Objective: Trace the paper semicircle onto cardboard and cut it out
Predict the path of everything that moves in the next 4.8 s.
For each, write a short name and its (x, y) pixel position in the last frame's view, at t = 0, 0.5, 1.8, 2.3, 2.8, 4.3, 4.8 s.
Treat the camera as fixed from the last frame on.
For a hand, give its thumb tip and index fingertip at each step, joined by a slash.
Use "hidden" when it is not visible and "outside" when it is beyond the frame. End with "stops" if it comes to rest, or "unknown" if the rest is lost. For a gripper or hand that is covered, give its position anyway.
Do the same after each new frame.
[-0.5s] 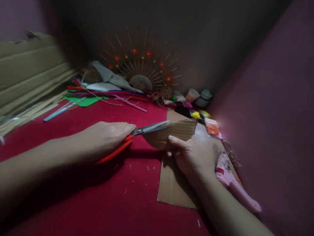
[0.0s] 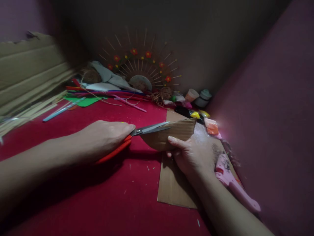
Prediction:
red and yellow handled scissors: (135, 132) (136, 135) (128, 126) (124, 121) (140, 133) (143, 141) (142, 141)
semicircular cardboard piece: (170, 133) (170, 134) (169, 145) (154, 151) (186, 123) (182, 131) (182, 131)
left hand: (127, 138)/(129, 140) (124, 141)/(126, 142) (142, 129)/(141, 140) (138, 129)/(132, 135) (137, 140)/(144, 131) (132, 154)/(139, 147) (133, 148)/(133, 150)
right hand: (168, 137)/(170, 125) (167, 138)/(169, 126) (159, 145)/(160, 138) (159, 145)/(153, 143) (179, 127)/(182, 124) (169, 134)/(172, 125) (169, 134)/(171, 130)

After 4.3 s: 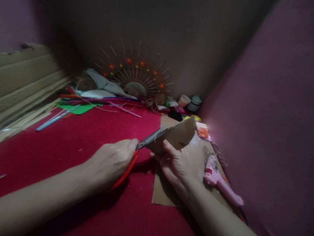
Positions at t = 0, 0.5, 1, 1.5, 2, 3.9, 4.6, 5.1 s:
red and yellow handled scissors: (138, 147) (137, 146) (135, 145) (134, 146) (135, 146) (119, 130) (121, 128) (127, 132)
semicircular cardboard piece: (174, 136) (174, 137) (168, 138) (165, 141) (162, 142) (156, 134) (160, 135) (164, 139)
left hand: (127, 160)/(134, 153) (128, 154)/(129, 156) (126, 151)/(128, 154) (123, 153)/(125, 154) (124, 154)/(125, 157) (133, 135)/(132, 138) (135, 134)/(131, 136) (139, 142)/(136, 138)
right hand: (162, 140)/(165, 131) (161, 140)/(164, 136) (176, 131)/(178, 126) (173, 133)/(176, 128) (170, 135)/(171, 130) (164, 142)/(165, 131) (161, 141)/(156, 141) (151, 144)/(144, 153)

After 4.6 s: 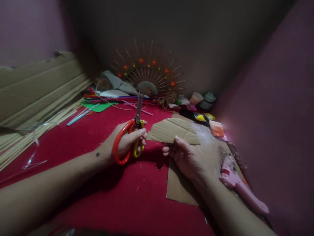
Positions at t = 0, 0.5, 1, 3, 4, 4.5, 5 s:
red and yellow handled scissors: (136, 124) (143, 127) (147, 130) hidden (148, 135) stops
semicircular cardboard piece: (174, 131) (179, 135) (200, 121) (185, 128) (185, 128) (185, 127) (183, 129)
left hand: (150, 130)/(146, 131) (154, 137)/(150, 134) (145, 137)/(150, 134) unknown
right hand: (175, 137)/(170, 137) (166, 139)/(159, 148) (188, 115)/(182, 114) (176, 122)/(165, 123) (169, 122)/(163, 124) (168, 125)/(167, 123) (167, 128)/(164, 126)

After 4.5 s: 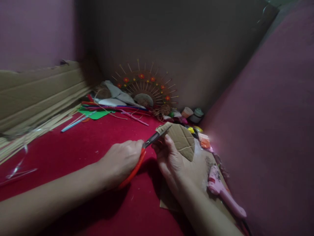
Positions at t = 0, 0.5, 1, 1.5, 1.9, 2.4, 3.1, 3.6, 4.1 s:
left hand: (135, 153)/(138, 154) (138, 154)/(140, 153) (134, 157)/(134, 157) (139, 153)/(144, 148) (138, 152)/(141, 151) (135, 157)/(136, 157) (138, 159)/(138, 159) (138, 156)/(140, 154) (134, 160)/(136, 158)

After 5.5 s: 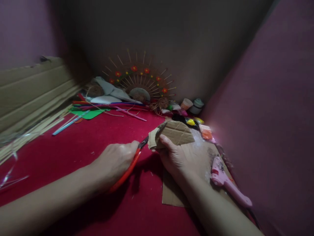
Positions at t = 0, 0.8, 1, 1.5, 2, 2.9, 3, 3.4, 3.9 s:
red and yellow handled scissors: (141, 146) (141, 140) (143, 140) (141, 139) (138, 133) (139, 132) (138, 131) (139, 131) (133, 126)
semicircular cardboard piece: (175, 132) (178, 132) (179, 133) (172, 102) (160, 86) (159, 92) (158, 89) (155, 87) (121, 83)
left hand: (133, 157)/(134, 157) (133, 149)/(130, 148) (133, 145)/(131, 147) (146, 144)/(135, 157) (142, 135)/(140, 146) (144, 135)/(135, 144) (144, 134)/(135, 143) (145, 134)/(142, 137) (137, 131)/(134, 144)
right hand: (161, 136)/(164, 130) (165, 134)/(168, 128) (164, 136)/(168, 132) (145, 147)/(141, 149) (147, 143)/(143, 150) (148, 153)/(142, 156) (148, 153)/(141, 156) (149, 150)/(150, 157) (158, 141)/(161, 162)

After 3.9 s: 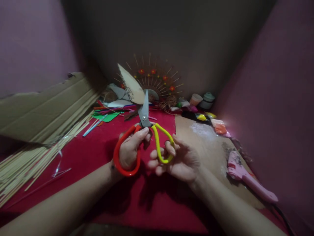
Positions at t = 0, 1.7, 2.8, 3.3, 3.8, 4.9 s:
red and yellow handled scissors: (145, 123) (146, 126) (140, 122) (137, 120) (141, 124) (145, 135)
semicircular cardboard piece: (132, 87) hidden (160, 130) (171, 142) (179, 126) (191, 118)
left hand: (150, 128)/(147, 139) (156, 132)/(156, 121) (150, 133)/(147, 124) (149, 127)/(144, 120) (152, 129)/(148, 127) (145, 142)/(142, 144)
right hand: (169, 135)/(174, 154) (165, 134)/(157, 144) (170, 124)/(172, 121) (162, 142)/(157, 133) (168, 130)/(167, 138) (188, 118)/(186, 121)

